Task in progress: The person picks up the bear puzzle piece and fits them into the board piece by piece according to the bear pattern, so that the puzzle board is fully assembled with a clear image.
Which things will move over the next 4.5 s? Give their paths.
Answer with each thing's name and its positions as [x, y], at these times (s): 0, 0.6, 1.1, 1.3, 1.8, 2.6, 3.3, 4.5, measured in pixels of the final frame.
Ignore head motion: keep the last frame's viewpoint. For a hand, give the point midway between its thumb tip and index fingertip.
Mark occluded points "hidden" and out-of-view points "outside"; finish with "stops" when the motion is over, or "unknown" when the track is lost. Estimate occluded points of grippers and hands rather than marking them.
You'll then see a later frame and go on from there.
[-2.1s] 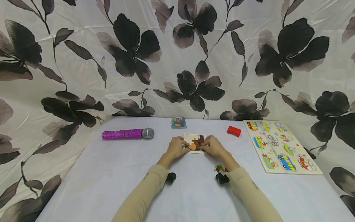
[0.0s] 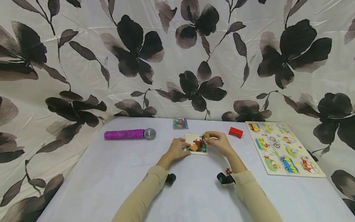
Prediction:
light green corner puzzle piece: [206, 136] [199, 132] [197, 134] [192, 136] [189, 137] stops
right hand: [201, 136] [196, 130] [192, 132] [188, 133] [182, 135] [186, 139] [216, 148] [224, 168]

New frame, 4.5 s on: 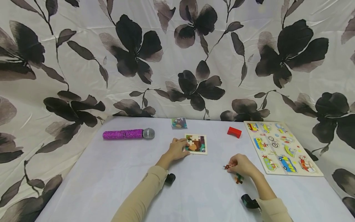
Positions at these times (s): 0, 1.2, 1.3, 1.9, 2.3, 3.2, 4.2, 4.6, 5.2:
brown bear puzzle piece: [227, 167] [206, 135] [203, 135] [196, 136] stops
teal and orange puzzle piece: [239, 179] [239, 179] [239, 179] [239, 179] [239, 179] [239, 179] [239, 179] [239, 178] [232, 163]
right hand: [222, 167] [202, 131] [200, 132] [190, 135] [189, 138] [191, 136] [233, 160] [234, 176] [226, 162]

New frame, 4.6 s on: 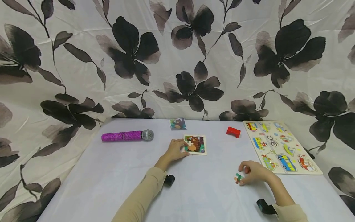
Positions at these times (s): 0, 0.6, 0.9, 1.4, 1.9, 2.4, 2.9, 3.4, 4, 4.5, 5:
teal and orange puzzle piece: [239, 178] [231, 163] [219, 142] [202, 136] [189, 140] [188, 142] [188, 142] [187, 143] [187, 145] [188, 142] [187, 142]
right hand: [234, 177] [225, 162] [214, 141] [199, 132] [187, 137] [183, 141] [184, 140] [182, 142] [182, 142] stops

